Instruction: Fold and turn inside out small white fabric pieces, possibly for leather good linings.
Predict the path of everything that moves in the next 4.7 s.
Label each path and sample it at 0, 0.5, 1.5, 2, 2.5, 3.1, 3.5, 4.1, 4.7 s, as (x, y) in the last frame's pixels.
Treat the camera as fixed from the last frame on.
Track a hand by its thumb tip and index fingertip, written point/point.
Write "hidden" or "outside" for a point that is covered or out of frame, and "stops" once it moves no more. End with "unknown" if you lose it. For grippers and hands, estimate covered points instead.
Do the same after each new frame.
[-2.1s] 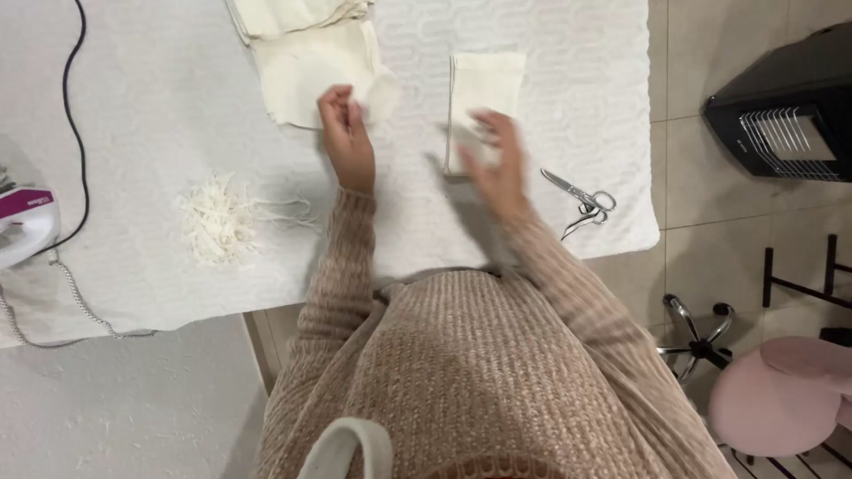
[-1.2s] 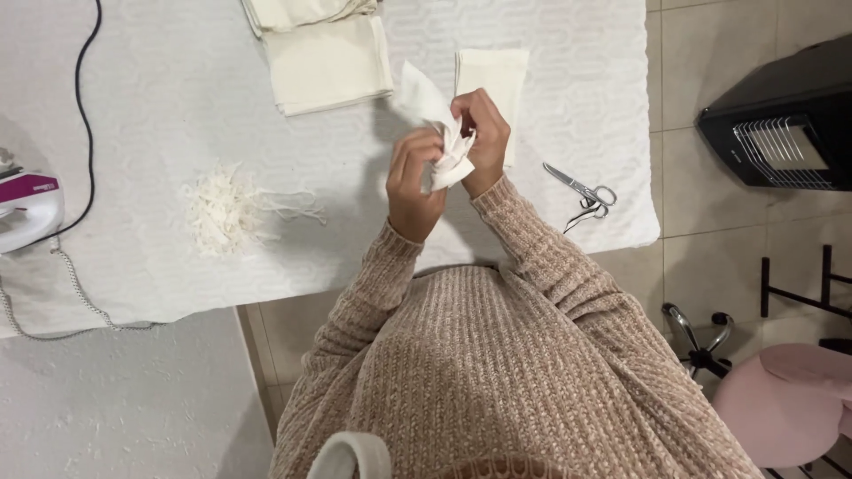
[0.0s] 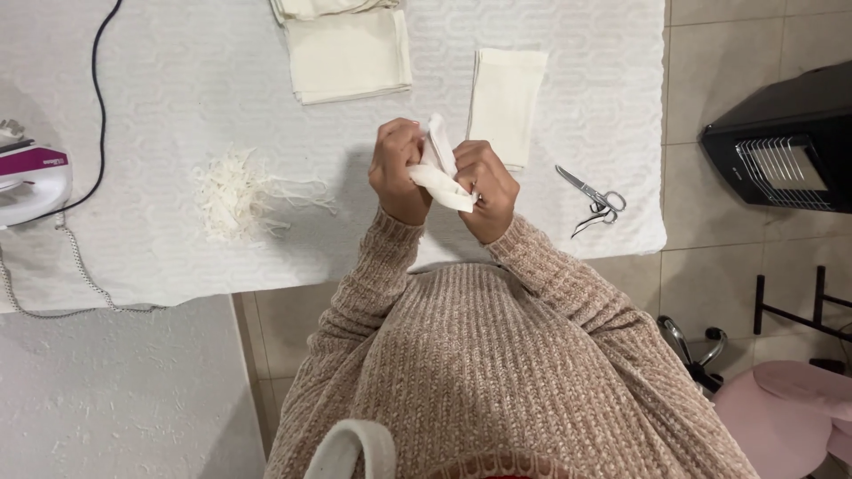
white fabric pouch: (438, 169) (430, 175) (436, 163) (453, 157) (453, 172) (459, 161) (451, 153) (442, 202) (441, 204)
left hand: (433, 130)/(425, 128) (423, 138)/(425, 128) (409, 142)/(433, 133) (441, 165)/(436, 170) (431, 141)/(453, 140) (450, 208)/(451, 177) (404, 145)/(408, 137) (389, 176)/(391, 177) (408, 197)/(412, 184)
right hand: (440, 170)/(458, 187) (430, 190)/(452, 197) (464, 164)/(438, 154) (478, 149)/(456, 141) (482, 185)/(446, 168) (485, 177)/(456, 148) (480, 138)/(474, 127) (518, 184)/(504, 173) (477, 200)/(479, 194)

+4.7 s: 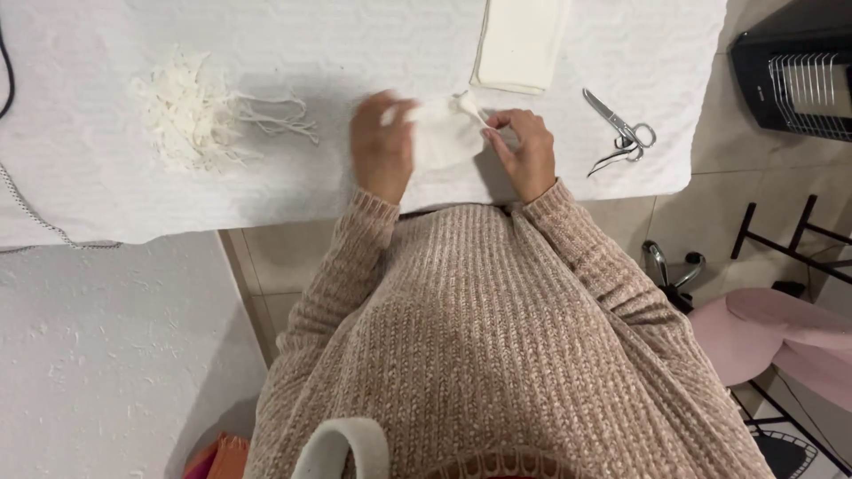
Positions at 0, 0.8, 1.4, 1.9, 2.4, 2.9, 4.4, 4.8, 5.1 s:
white fabric pouch: (445, 130) (522, 176) (512, 133) (474, 158) (453, 153) (459, 151) (431, 125) (477, 106) (480, 132)
metal scissors: (622, 126) (622, 126) (622, 126) (622, 126) (622, 126) (622, 126) (493, 162) (440, 187) hidden
left hand: (407, 119)/(413, 104) (491, 203)/(476, 193) (531, 178)/(533, 84) (414, 116)/(415, 116) (412, 119)/(403, 128) (411, 122)/(403, 128) (381, 147)/(377, 150) (452, 165)/(455, 160) (451, 141)/(449, 135)
right hand: (487, 128)/(490, 122) (556, 177)/(563, 163) (537, 135)/(558, 132) (527, 129)/(529, 139) (452, 163)/(464, 119) (499, 146)/(530, 110) (490, 183)/(487, 163) (445, 169)/(446, 173) (461, 156)/(464, 156)

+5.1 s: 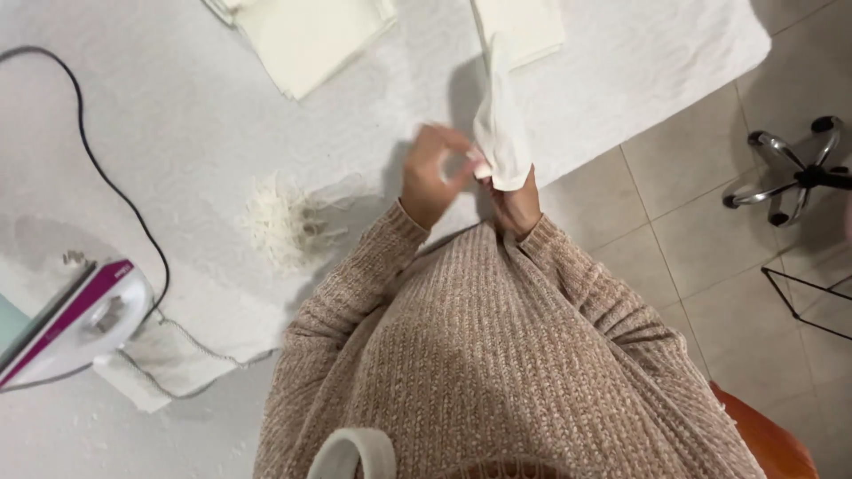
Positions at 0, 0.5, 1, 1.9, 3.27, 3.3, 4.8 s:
white fabric pouch: (503, 126) (499, 129) (492, 124) (498, 131) (501, 135) (502, 135) (491, 149)
left hand: (474, 154)/(470, 148) (504, 126)/(498, 117) (465, 100)/(449, 79) (470, 124)/(472, 116) (470, 136)/(471, 131) (474, 137)/(475, 133) (454, 152)/(454, 150)
right hand: (499, 153)/(503, 151) (482, 157)/(479, 152) (484, 166)/(484, 160) (484, 167)/(482, 154) (483, 176)/(488, 157) (483, 177)/(487, 159) (491, 179)/(489, 163)

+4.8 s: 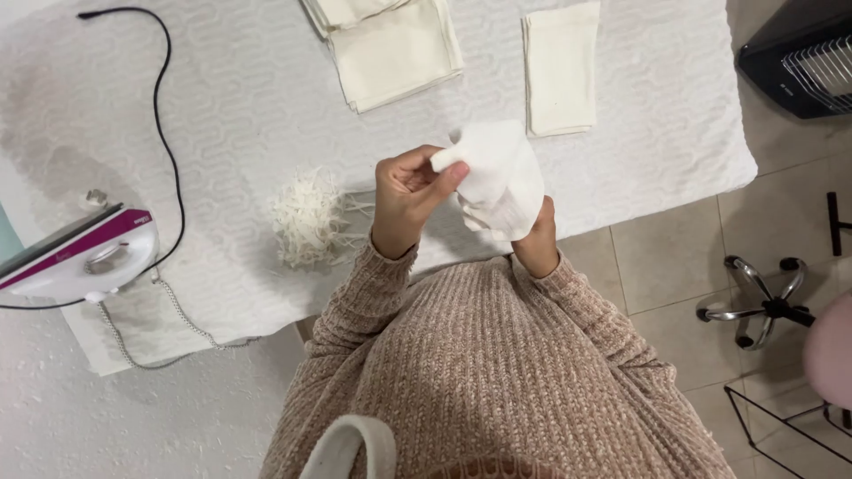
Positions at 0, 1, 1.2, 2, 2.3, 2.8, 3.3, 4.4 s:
white fabric pouch: (495, 178) (498, 179) (497, 182) (496, 183) (471, 139) (517, 189) (485, 211) (487, 203)
metal scissors: hidden hidden hidden hidden (550, 196) (597, 191) stops
left hand: (462, 167)/(463, 167) (457, 172)/(456, 165) (464, 178)/(459, 169) (463, 172)/(461, 166) (418, 133)/(436, 141) (507, 197)/(510, 189) (449, 212)/(443, 205) (476, 127)/(474, 129)
right hand: (491, 209)/(492, 195) (495, 208)/(501, 189) (492, 210)/(498, 192) (498, 208)/(501, 198) (552, 200)/(552, 189) (523, 212)/(549, 149) (523, 168)/(534, 178) (482, 164)/(495, 121)

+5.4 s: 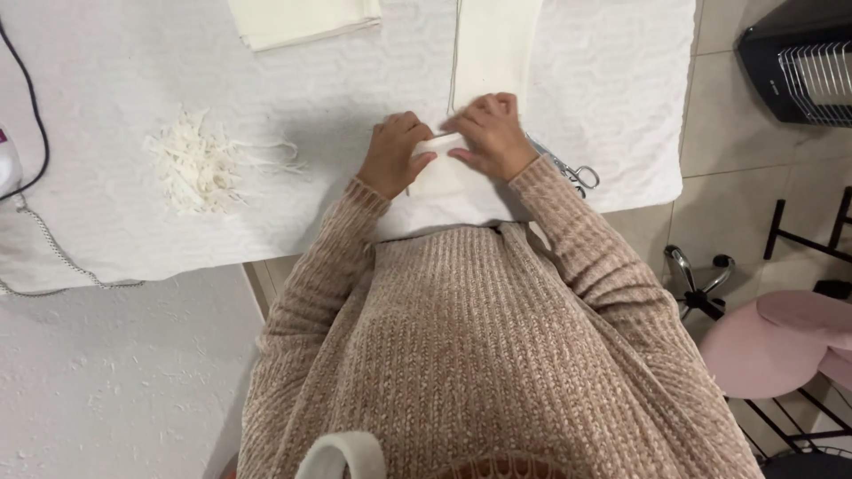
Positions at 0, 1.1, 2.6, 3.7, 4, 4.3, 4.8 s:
white fabric pouch: (441, 165) (457, 132) (580, 88) stops
white fabric pouch: (306, 20) (306, 20) (330, 28) (363, 169) (389, 191) (364, 214) (398, 210)
left hand: (434, 155)/(429, 138) (431, 116)/(426, 76) (340, 45)/(338, 33) (368, 82)/(354, 80) (410, 163)/(399, 160) (365, 129)/(352, 148) (385, 133)/(386, 133)
right hand: (441, 152)/(443, 125) (475, 95)/(471, 94) (374, 8)/outside (379, 119)/(411, 110) (404, 87)/(441, 98) (393, 162)/(425, 150) (427, 158)/(450, 143)

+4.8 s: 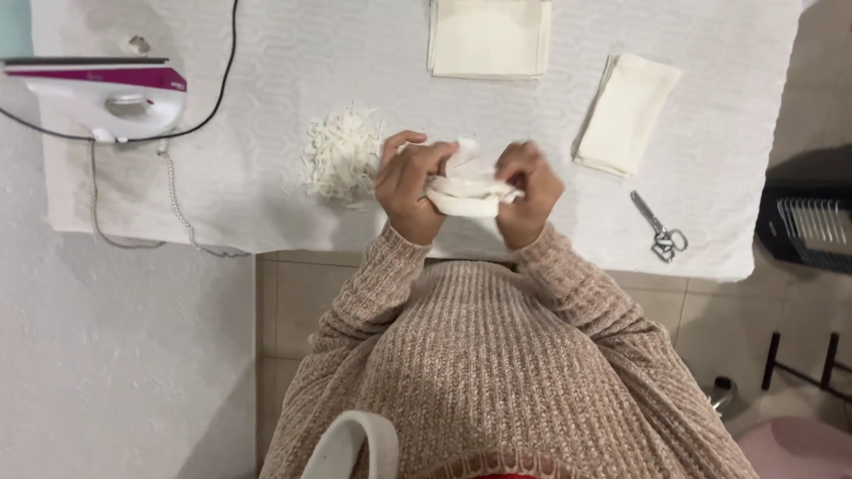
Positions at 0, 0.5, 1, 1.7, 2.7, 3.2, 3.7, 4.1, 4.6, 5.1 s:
white fabric pouch: (469, 182) (479, 173) (470, 161) (463, 166) (451, 145) (489, 145) (486, 148) (522, 147) (547, 156) (514, 184)
left hand: (452, 147)/(454, 145) (466, 209)/(474, 186) (459, 198)/(462, 186) (429, 132)/(444, 123) (427, 135)/(413, 110) (408, 138)/(431, 127) (410, 143)/(418, 128) (464, 190)/(433, 116) (440, 150)/(448, 138) (454, 188)/(460, 188)
right hand: (477, 178)/(495, 173) (467, 139)/(474, 129) (469, 139)/(465, 125) (493, 163)/(450, 150) (488, 170)/(499, 164) (577, 109)/(557, 108) (579, 101)/(566, 102) (630, 88)/(617, 95) (687, 131)/(661, 123) (589, 151)/(582, 151)

